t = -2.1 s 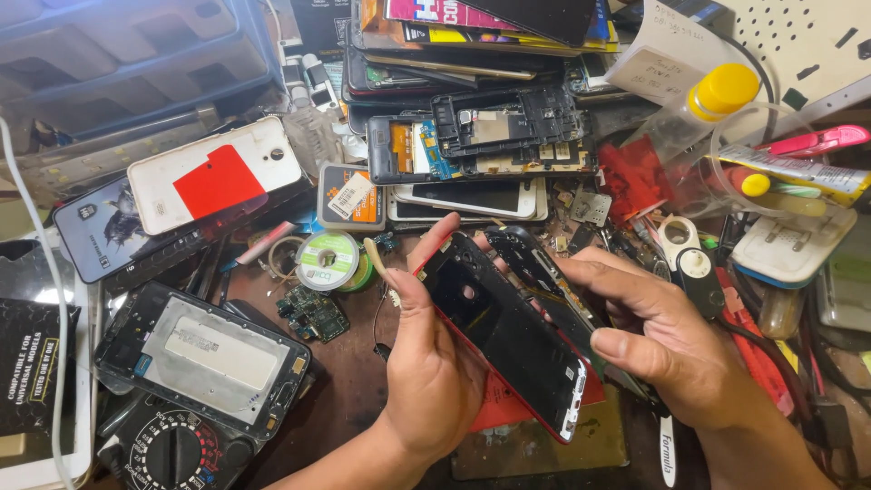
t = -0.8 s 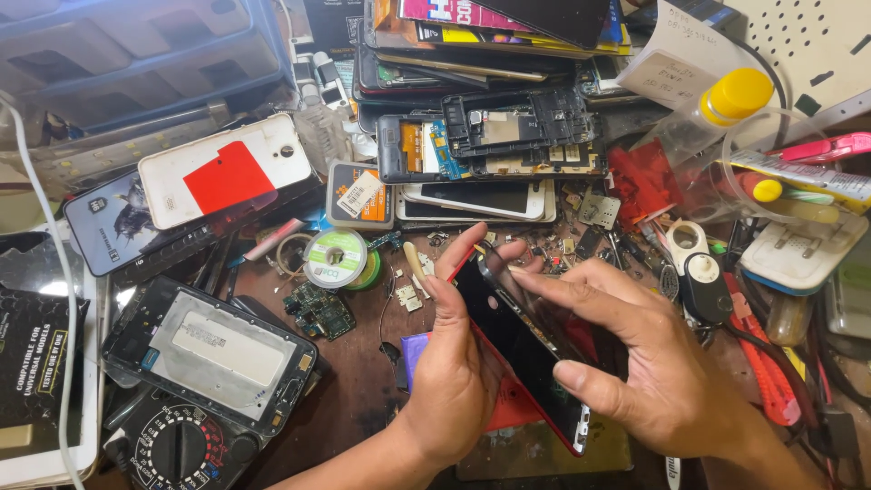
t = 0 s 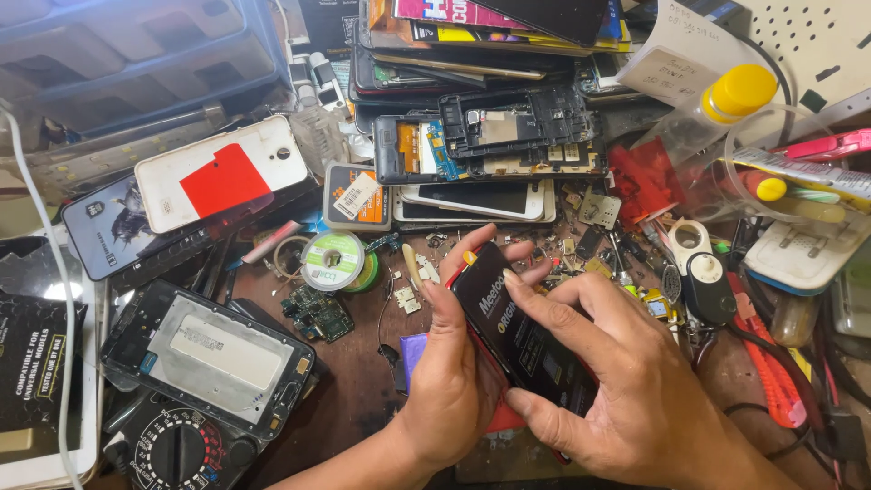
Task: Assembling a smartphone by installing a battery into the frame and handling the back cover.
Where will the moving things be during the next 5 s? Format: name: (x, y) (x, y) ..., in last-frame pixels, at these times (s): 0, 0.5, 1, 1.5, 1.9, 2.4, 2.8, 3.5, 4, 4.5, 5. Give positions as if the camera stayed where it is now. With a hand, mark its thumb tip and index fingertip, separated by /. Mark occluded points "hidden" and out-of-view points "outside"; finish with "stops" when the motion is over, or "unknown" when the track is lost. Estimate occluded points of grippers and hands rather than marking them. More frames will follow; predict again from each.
black phone body with Meetoo screen: (524, 340) (526, 350) (521, 360) (528, 368) (535, 366) (545, 381) (544, 381) (549, 387) (545, 387) (549, 375) (541, 371)
red phone back cover: (506, 354) (509, 361) (513, 363) (525, 368) (535, 366) (545, 381) (544, 381) (549, 387) (545, 387) (549, 375) (541, 371)
left hand: (426, 287)/(493, 234) (522, 309)/(493, 235) (513, 299)/(514, 235) (532, 303)/(547, 241) (549, 309)/(556, 245) (559, 326)/(575, 273) (557, 323)/(575, 273) (562, 323)/(579, 272) (550, 319)/(571, 280) (542, 315)/(546, 290) (539, 319)/(553, 287)
right hand: (513, 397)/(515, 283) (523, 395)/(512, 308) (529, 323)/(524, 306) (545, 336)/(552, 315) (552, 334)/(584, 335) (566, 312)/(572, 308) (565, 312)/(575, 317) (569, 311)/(571, 302) (568, 310)/(575, 304) (560, 327)/(576, 317) (560, 338)/(574, 345)

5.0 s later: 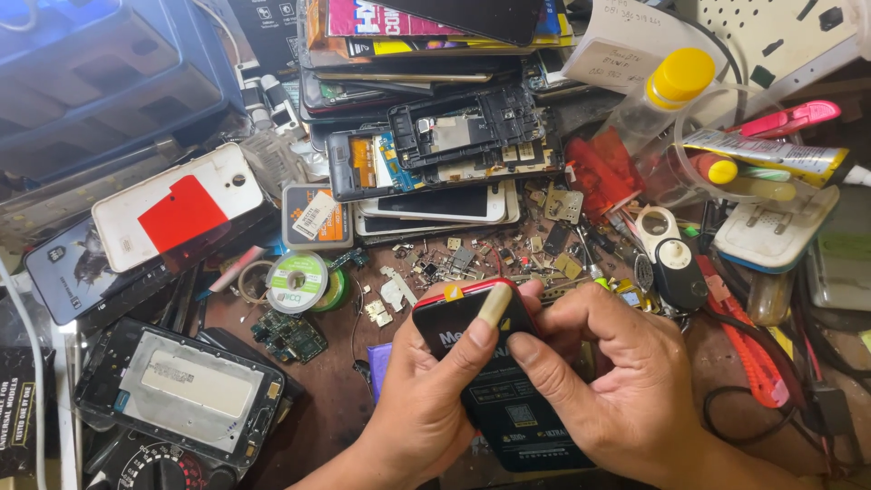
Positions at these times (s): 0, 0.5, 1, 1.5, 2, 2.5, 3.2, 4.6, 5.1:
black phone body with Meetoo screen: (504, 377) (497, 372) (496, 372) (480, 346) (483, 339) (479, 337) (477, 350) (471, 344) (475, 326)
red phone back cover: (504, 377) (497, 372) (496, 372) (491, 335) (494, 333) (490, 329) (477, 350) (461, 361) (469, 333)
left hand: (494, 326)/(511, 291) (482, 322)/(501, 292) (482, 323)/(491, 289) (433, 310)/(445, 258) (440, 307)/(450, 274) (444, 301)/(451, 275) (350, 296)/(467, 232) (394, 319)/(402, 252) (377, 279)/(387, 262)
right hand: (521, 342)/(537, 347) (511, 351)/(538, 336) (514, 349)/(535, 331) (504, 377)/(518, 354) (508, 368)/(520, 349) (509, 371)/(523, 347) (517, 356)/(512, 328) (511, 402)/(457, 303) (533, 384)/(465, 310)

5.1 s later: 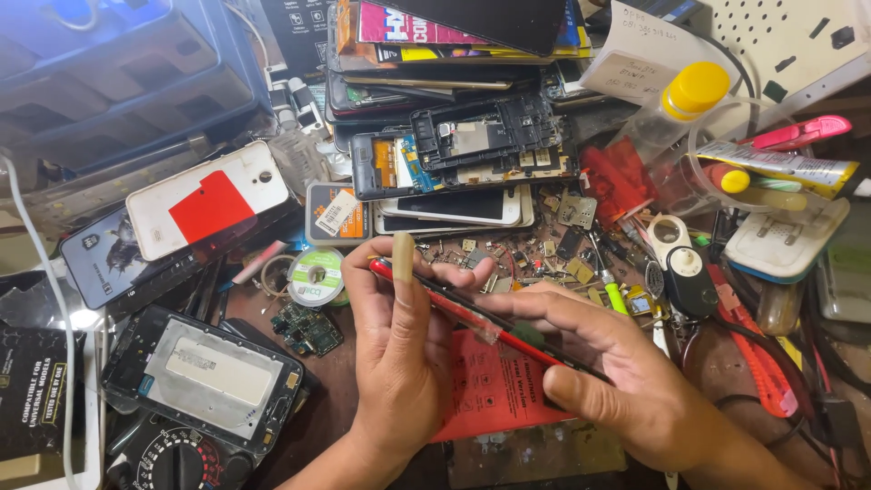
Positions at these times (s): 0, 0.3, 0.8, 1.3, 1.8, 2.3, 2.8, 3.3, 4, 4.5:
black phone body with Meetoo screen: (493, 321) hidden hidden hidden hidden hidden hidden hidden hidden (513, 329)
red phone back cover: (487, 328) (507, 310) (542, 274) (537, 275) (549, 247) (548, 257) (544, 267) (537, 273) (546, 315) (513, 312)
left hand: (400, 272)/(408, 258) (416, 274)/(416, 264) (447, 257)/(460, 258) (437, 250)/(463, 264) (487, 292)/(458, 300) (521, 312)/(491, 294) (514, 306)/(511, 289) (508, 296)/(519, 274) (448, 262)/(492, 225) (501, 327)/(488, 269)
right hand: (550, 375)/(482, 307) (528, 342)/(523, 311) (598, 283)/(591, 238) (611, 281)/(606, 225) (549, 308)/(533, 282) (548, 322)/(544, 299) (556, 331)/(542, 308) (622, 272)/(559, 300) (602, 308)/(589, 295) (546, 336)/(546, 316)

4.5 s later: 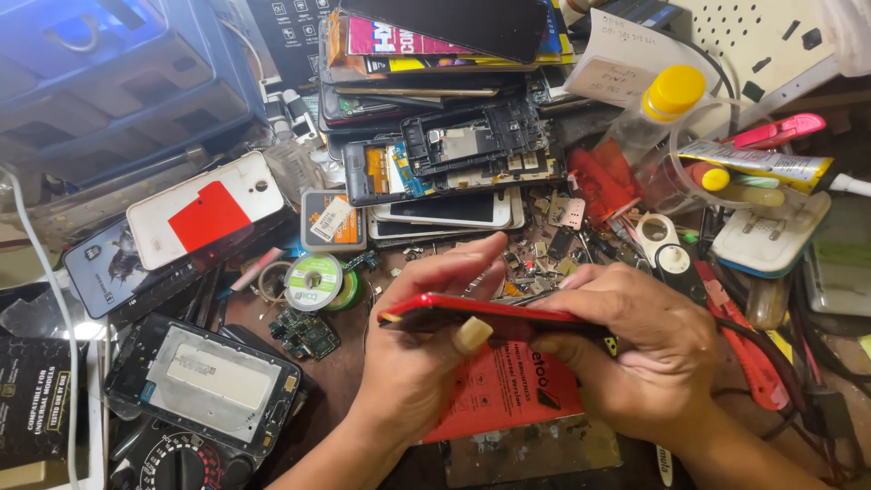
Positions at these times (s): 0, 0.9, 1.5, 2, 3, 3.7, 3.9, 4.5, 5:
black phone body with Meetoo screen: (501, 327) (493, 326) (492, 330) hidden hidden (472, 312) (469, 305) (506, 281) (503, 285)
red phone back cover: (501, 310) (498, 310) (497, 312) (511, 360) (508, 365) (475, 292) (475, 285) (504, 296) (500, 299)
left hand: (488, 325)/(476, 269) (467, 300)/(466, 273) (472, 310)/(476, 284) (495, 380)/(523, 360) (514, 382)/(534, 365) (423, 314)/(437, 274) (411, 296)/(426, 257) (381, 276)/(389, 203) (379, 276)/(369, 203)
right hand: (534, 334)/(533, 314) (522, 346)/(549, 302) (523, 348)/(544, 318) (574, 399)/(604, 396) (566, 388)/(617, 396) (531, 347)/(584, 280) (529, 316)/(526, 280) (557, 266)/(529, 249) (556, 271)/(527, 255)

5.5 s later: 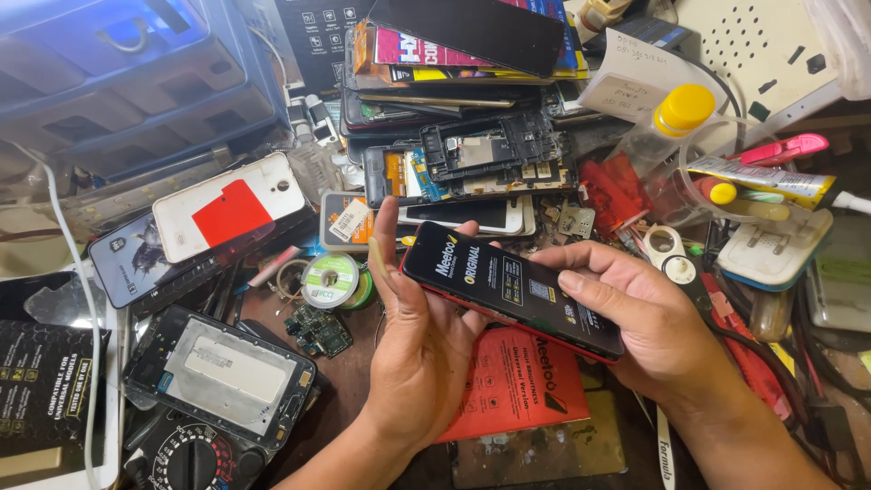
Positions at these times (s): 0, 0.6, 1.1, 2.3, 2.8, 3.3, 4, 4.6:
black phone body with Meetoo screen: (513, 289) (492, 299) (517, 272) (487, 306) (468, 294) (457, 289) (495, 286) (541, 276)
red phone back cover: (510, 301) (489, 303) (514, 274) (487, 306) (468, 294) (457, 289) (495, 286) (541, 276)
left hand: (393, 272)/(389, 204) (376, 281)/(397, 211) (402, 282)/(455, 230) (462, 274)/(462, 232) (435, 274)/(423, 236) (419, 269)/(411, 233) (466, 290)/(442, 258) (403, 279)/(405, 250)
right hand: (563, 279)/(538, 262) (541, 400)/(512, 268) (521, 344)/(565, 234) (519, 348)/(513, 282) (501, 366)/(500, 272) (504, 369)/(499, 291) (501, 385)/(527, 252) (540, 348)/(577, 223)

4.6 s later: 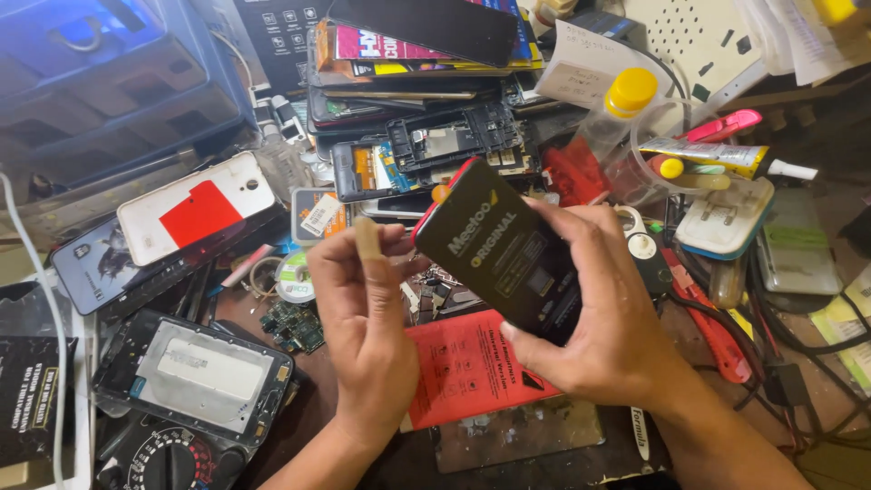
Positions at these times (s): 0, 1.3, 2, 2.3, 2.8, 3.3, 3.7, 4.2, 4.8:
black phone body with Meetoo screen: (506, 256) (493, 271) (473, 277) (459, 279) (466, 279) (465, 280) (464, 278) (463, 277) (458, 287)
red phone back cover: (506, 256) (493, 271) (476, 272) (464, 268) (472, 265) (470, 266) (471, 264) (470, 263) (471, 278)
left hand: (371, 264)/(373, 238) (405, 262)/(418, 264) (435, 277)/(433, 241) (455, 274)/(442, 249) (429, 268)/(445, 257) (432, 268)/(445, 251) (431, 267)/(439, 240) (430, 264)/(433, 243) (425, 262)/(441, 233)
right hand: (509, 327)/(536, 202) (512, 327)/(519, 219) (488, 324)/(521, 231) (466, 356)/(523, 233) (524, 313)/(525, 267) (526, 313)/(528, 270) (523, 313)/(528, 269) (520, 312)/(528, 276) (498, 357)/(510, 311)

